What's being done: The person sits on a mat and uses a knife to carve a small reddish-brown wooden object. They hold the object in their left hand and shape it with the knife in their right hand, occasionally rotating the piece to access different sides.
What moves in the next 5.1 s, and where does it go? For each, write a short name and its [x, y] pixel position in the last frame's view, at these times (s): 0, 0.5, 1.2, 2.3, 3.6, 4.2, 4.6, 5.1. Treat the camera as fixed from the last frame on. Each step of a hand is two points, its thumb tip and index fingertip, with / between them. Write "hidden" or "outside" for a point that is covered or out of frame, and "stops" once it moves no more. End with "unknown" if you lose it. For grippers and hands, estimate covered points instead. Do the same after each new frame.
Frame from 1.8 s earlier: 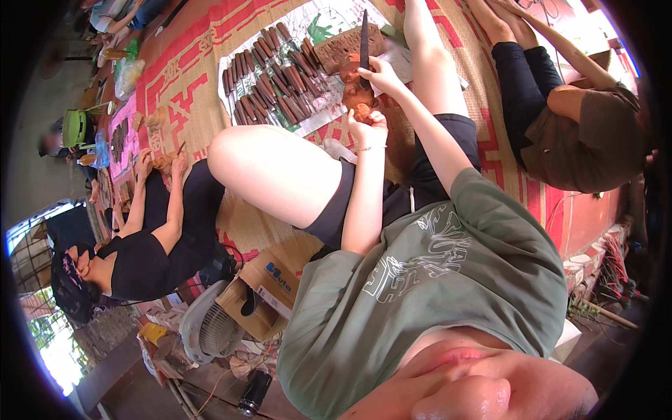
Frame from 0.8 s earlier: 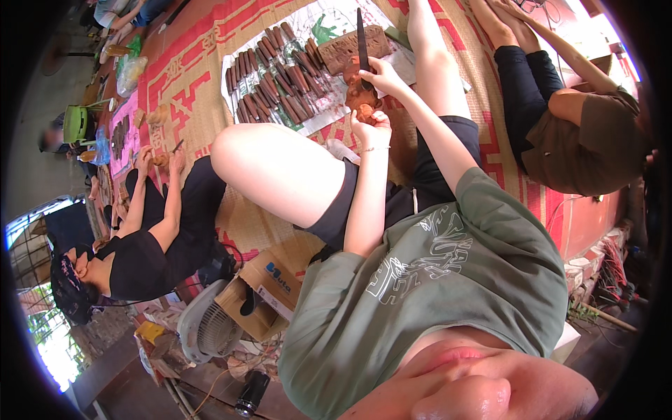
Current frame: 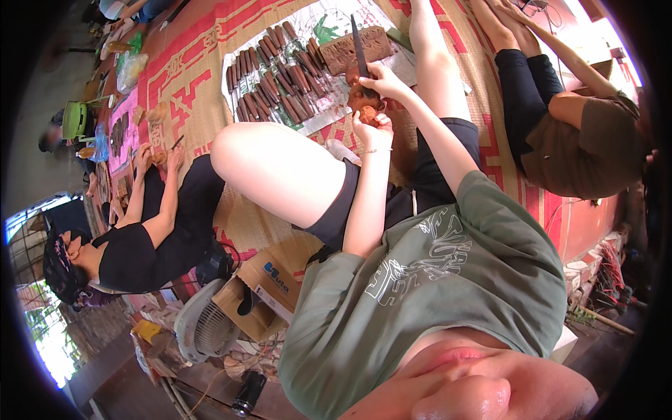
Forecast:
long dark metal knife: [360, 56] [357, 52] [368, 50] [374, 47] [358, 49] [364, 52] [362, 53] [366, 48]

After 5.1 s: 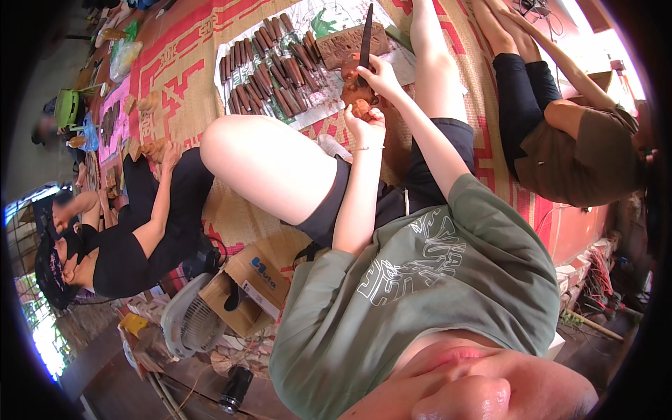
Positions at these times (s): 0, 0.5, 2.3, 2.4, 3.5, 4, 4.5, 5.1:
long dark metal knife: [365, 45] [357, 53] [367, 51] [365, 52] [368, 45] [369, 45] [411, 52] [398, 49]
left hand: [347, 105]/[362, 104] [347, 104]/[362, 106] [354, 94]/[363, 101] [355, 94]/[363, 102] [355, 98]/[361, 105] [352, 100]/[361, 109] [371, 94]/[380, 106] [372, 94]/[382, 102]
right hand: [357, 69]/[358, 64] [353, 76]/[356, 70] [361, 77]/[361, 71] [361, 78]/[361, 71] [358, 69]/[358, 61] [359, 63]/[356, 59] [394, 66]/[393, 63] [384, 72]/[383, 71]

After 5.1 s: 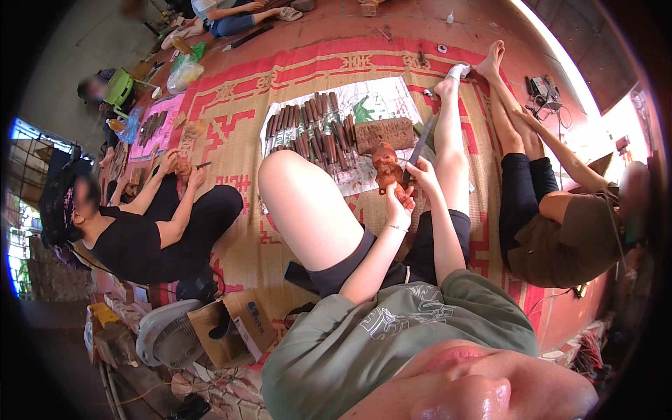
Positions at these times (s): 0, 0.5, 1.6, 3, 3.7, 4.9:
long dark metal knife: [421, 145] [429, 141] [413, 141] [401, 143] [403, 138] [391, 140]
right hand: [406, 164]/[406, 163] [411, 159]/[412, 159] [403, 162]/[403, 162] [395, 164]/[397, 162] [397, 160]/[399, 159] [391, 164]/[394, 161]

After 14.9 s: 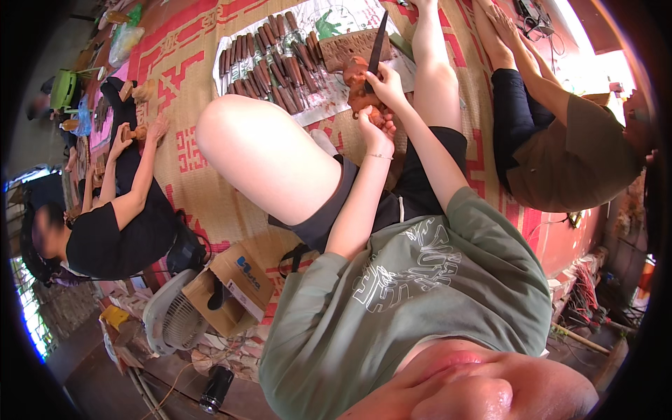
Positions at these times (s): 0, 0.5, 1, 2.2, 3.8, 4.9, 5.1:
long dark metal knife: [376, 51] [374, 55] [375, 54] [369, 58] [359, 57] stops

